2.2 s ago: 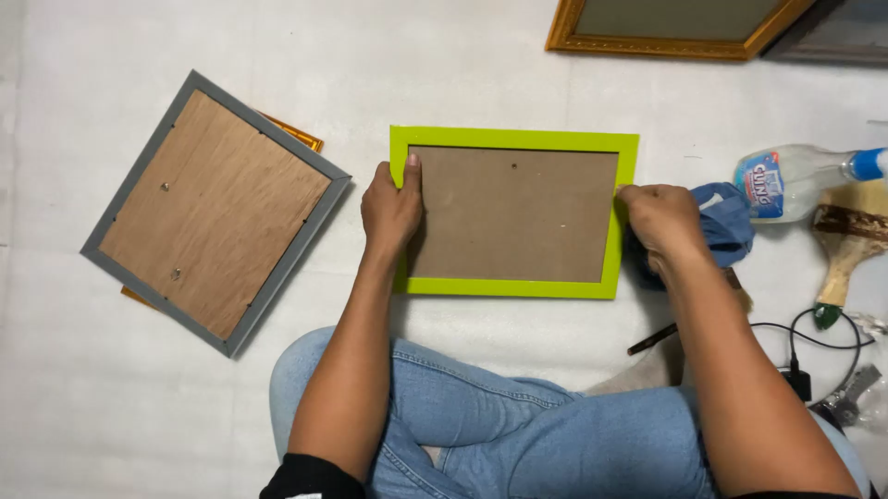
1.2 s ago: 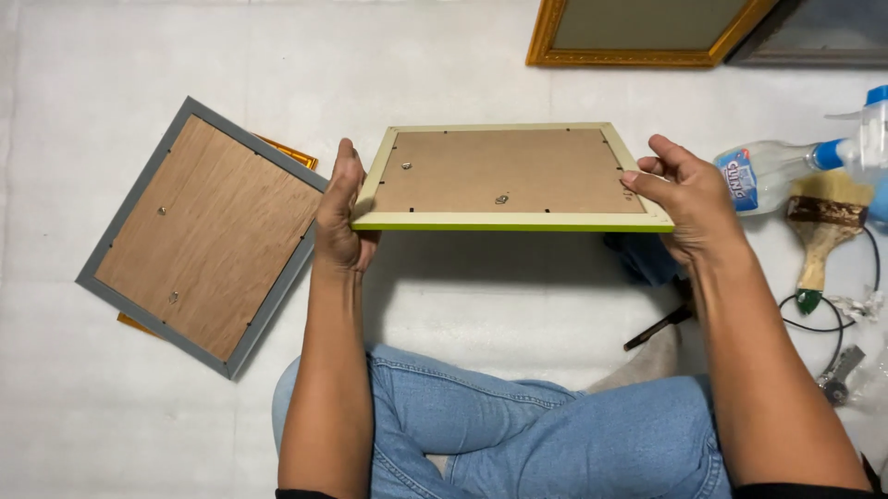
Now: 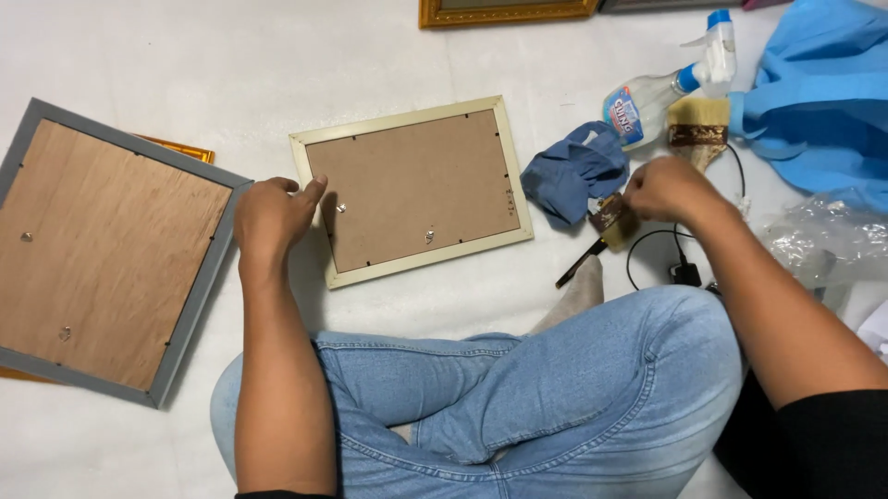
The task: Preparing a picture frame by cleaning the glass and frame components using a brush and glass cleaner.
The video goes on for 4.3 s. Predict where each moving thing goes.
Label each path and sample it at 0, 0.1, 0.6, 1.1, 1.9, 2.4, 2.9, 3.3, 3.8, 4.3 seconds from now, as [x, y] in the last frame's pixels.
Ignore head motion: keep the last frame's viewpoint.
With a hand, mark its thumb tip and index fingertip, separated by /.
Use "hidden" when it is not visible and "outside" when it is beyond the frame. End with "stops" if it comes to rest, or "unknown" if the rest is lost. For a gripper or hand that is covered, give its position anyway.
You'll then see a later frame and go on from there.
lime green picture frame with cream back: [412, 190] [413, 188] [412, 188] [417, 184] [414, 188] [416, 194] [439, 218] [439, 214] [430, 213] [431, 212]
black utility knife with yellow end: [581, 262] [581, 262] [581, 262] [582, 266] [529, 169] [524, 156] [535, 162] [433, 185] [366, 193] [358, 185]
left hand: [319, 186]/[294, 198] [319, 183]/[294, 194] [333, 183]/[290, 187] [327, 178]/[292, 187] [318, 181]/[295, 194] [317, 184]/[307, 212] [346, 200]/[321, 224] [366, 180]/[340, 145] [363, 183]/[353, 157] [363, 182]/[353, 158]
right hand: [638, 199]/[632, 203] [629, 221]/[629, 214] [594, 211]/[592, 209] [593, 252]/[583, 254] [529, 177]/[514, 158] [522, 171]/[516, 167] [540, 190]/[552, 192] [462, 186]/[451, 178] [405, 196]/[396, 188] [394, 186]/[393, 187]

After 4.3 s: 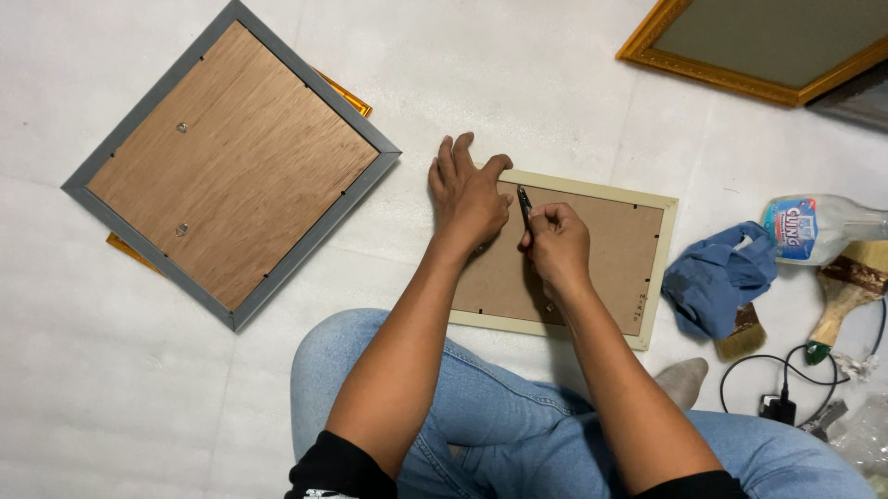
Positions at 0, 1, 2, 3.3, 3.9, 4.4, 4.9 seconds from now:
lime green picture frame with cream back: [562, 256] [553, 257] [532, 267] [538, 266] [540, 262] [534, 266] [533, 265]
black utility knife with yellow end: [529, 216] [565, 224] [623, 249] [633, 246] [632, 236] stops
left hand: [506, 198]/[505, 169] [508, 190]/[510, 173] [510, 192]/[503, 179] [560, 269]/[551, 196] [614, 234]/[622, 193] [622, 222]/[621, 200] [621, 221]/[620, 199]
right hand: [536, 215]/[532, 215] [573, 219]/[563, 223] [635, 250]/[627, 258] [640, 236]/[631, 250] stops

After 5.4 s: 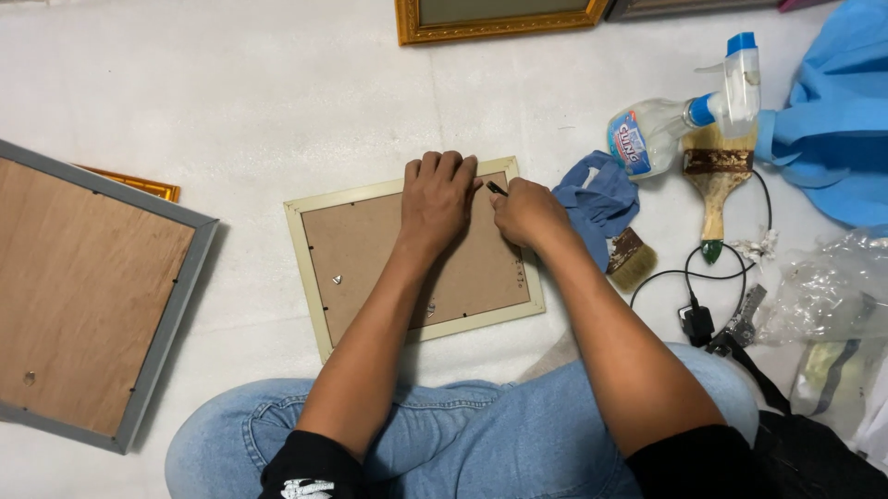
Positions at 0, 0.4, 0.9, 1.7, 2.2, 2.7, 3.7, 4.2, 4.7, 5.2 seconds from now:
lime green picture frame with cream back: [415, 256] [414, 258] [417, 256] [423, 231] [428, 222] [425, 222] [427, 221] [425, 225] [414, 232] [423, 225]
black utility knife with yellow end: [501, 193] [500, 193] [508, 184] [411, 240] [350, 231] [333, 222] [329, 222] [327, 214] [479, 271] [522, 172]
left hand: [481, 175]/[473, 159] [480, 172]/[473, 166] [423, 134]/[373, 91] [309, 247]/[292, 260] [316, 247]/[291, 231] [309, 251]/[283, 225] [310, 250]/[285, 224] [312, 250]/[284, 227] [287, 244]/[291, 241] [295, 240]/[295, 243]
right hand: [503, 198]/[515, 203] [503, 199]/[513, 199] [507, 199]/[522, 205] [412, 255]/[405, 235] [356, 238]/[344, 220] [348, 229]/[334, 215] [337, 225]/[326, 216] [337, 211]/[333, 202] [472, 291]/[484, 270] [516, 195]/[516, 185]

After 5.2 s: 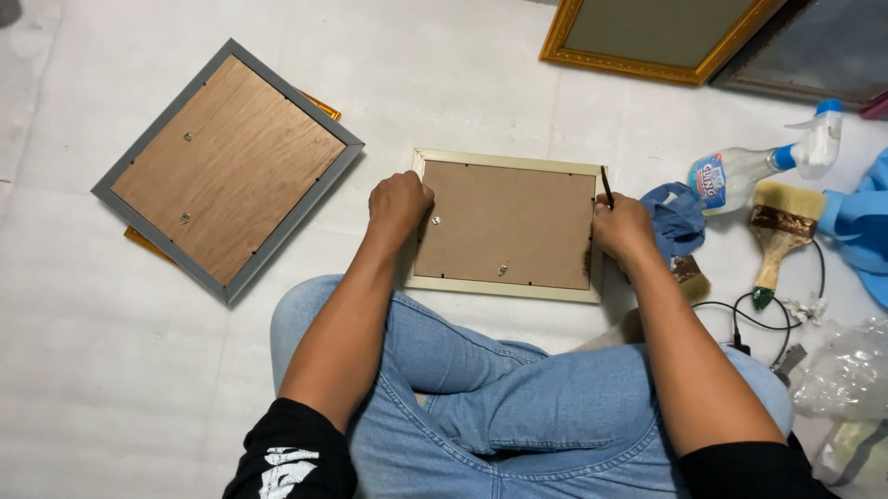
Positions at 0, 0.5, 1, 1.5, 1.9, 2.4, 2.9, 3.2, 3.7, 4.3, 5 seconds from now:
lime green picture frame with cream back: [508, 225] [516, 223] [517, 202] [510, 195] [507, 194] [505, 192] [504, 190] [500, 188] [519, 202] [528, 218] [534, 257]
black utility knife with yellow end: [608, 194] [628, 190] [572, 192] [452, 222] [440, 217] [437, 215] [434, 208] [457, 201] [576, 260] [579, 246] [580, 270]
left hand: [419, 193]/[413, 200] [419, 205]/[412, 218] [425, 229]/[406, 223] [421, 233]/[403, 228] [421, 235]/[404, 226] [423, 234]/[404, 222] [425, 229]/[406, 216] [430, 223]/[408, 214] [426, 225]/[415, 215] [430, 227]/[409, 232] [466, 264]/[456, 238]
right hand: [600, 210]/[598, 206] [618, 208]/[607, 209] [562, 205]/[555, 198] [458, 224]/[455, 216] [445, 217]/[442, 210] [443, 218]/[440, 211] [441, 208]/[449, 205] [465, 202]/[472, 203] [583, 267]/[581, 263] [586, 255]/[581, 249] [593, 278]/[586, 271]

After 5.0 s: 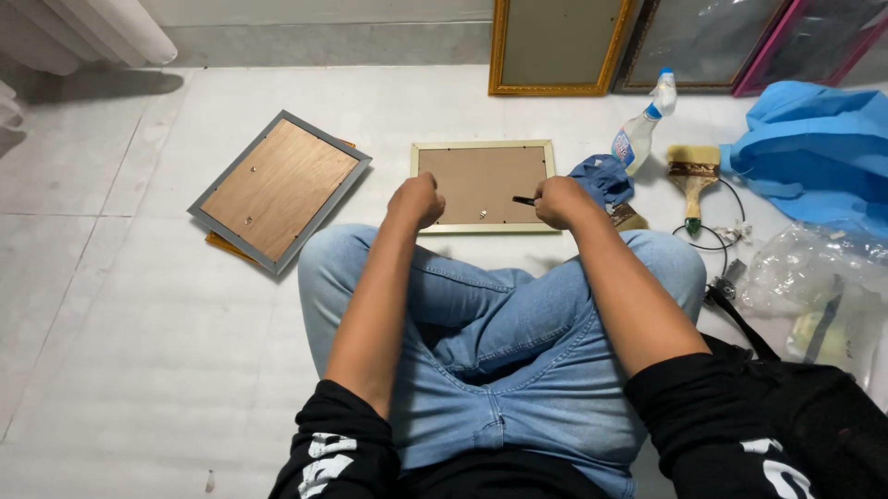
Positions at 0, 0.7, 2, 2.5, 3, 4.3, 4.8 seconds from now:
lime green picture frame with cream back: [484, 184] [495, 184] [470, 169] [474, 172] stops
black utility knife with yellow end: [530, 201] [520, 199] [432, 213] [430, 214] [426, 208] [508, 218] [501, 219]
left hand: [438, 205]/[430, 189] [521, 282]/[495, 281] [415, 234]/[421, 209] [418, 238]/[423, 211] [419, 238]/[424, 216] [467, 220]/[467, 203] [491, 238]/[487, 215]
right hand: [539, 203]/[536, 204] [529, 199]/[527, 200] [441, 211]/[437, 207] [439, 212]/[437, 209] [428, 201]/[428, 203] [513, 213]/[513, 213] [509, 213]/[507, 215]

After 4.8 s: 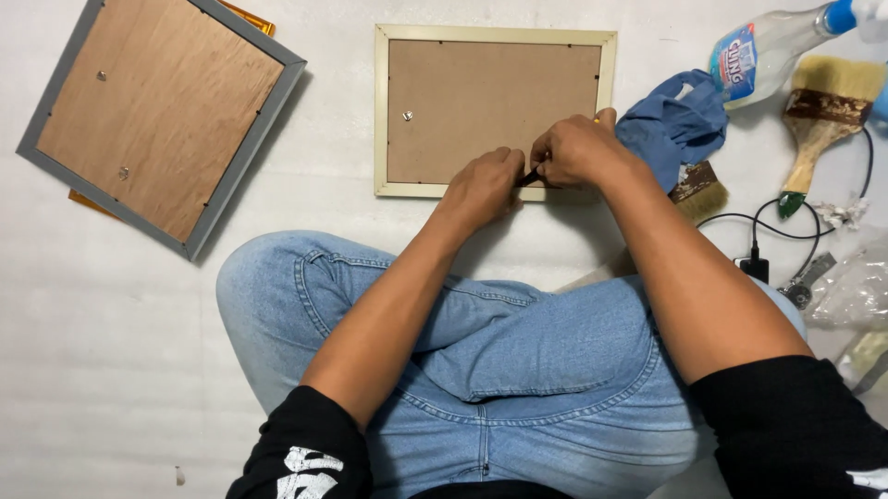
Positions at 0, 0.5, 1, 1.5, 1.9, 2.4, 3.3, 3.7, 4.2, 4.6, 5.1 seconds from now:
lime green picture frame with cream back: [494, 112] [496, 115] [497, 115] [495, 113] [488, 111] [486, 114] [491, 120] [474, 130] [479, 135] stops
black utility knife with yellow end: [531, 176] [533, 178] [532, 178] [534, 177] [575, 126] [603, 91] [613, 101] [602, 108] [594, 146] [529, 186] [536, 173]
left hand: [516, 206]/[513, 172] [512, 205]/[513, 168] [514, 204]/[517, 167] [515, 202]/[516, 176] [509, 190]/[511, 182] [507, 188]/[511, 189] [420, 117]/[379, 112] [413, 116]/[360, 116] [520, 167]/[493, 112] [511, 172]/[485, 113] [515, 178]/[489, 115]
right hand: [545, 169]/[541, 169] [545, 170]/[539, 167] [546, 172]/[541, 172] [541, 175]/[548, 172] [577, 133]/[587, 127] [598, 108]/[600, 110] [605, 130]/[608, 137] [584, 142]/[594, 144] [593, 120]/[587, 118] [546, 174]/[536, 171] [556, 163]/[549, 164]

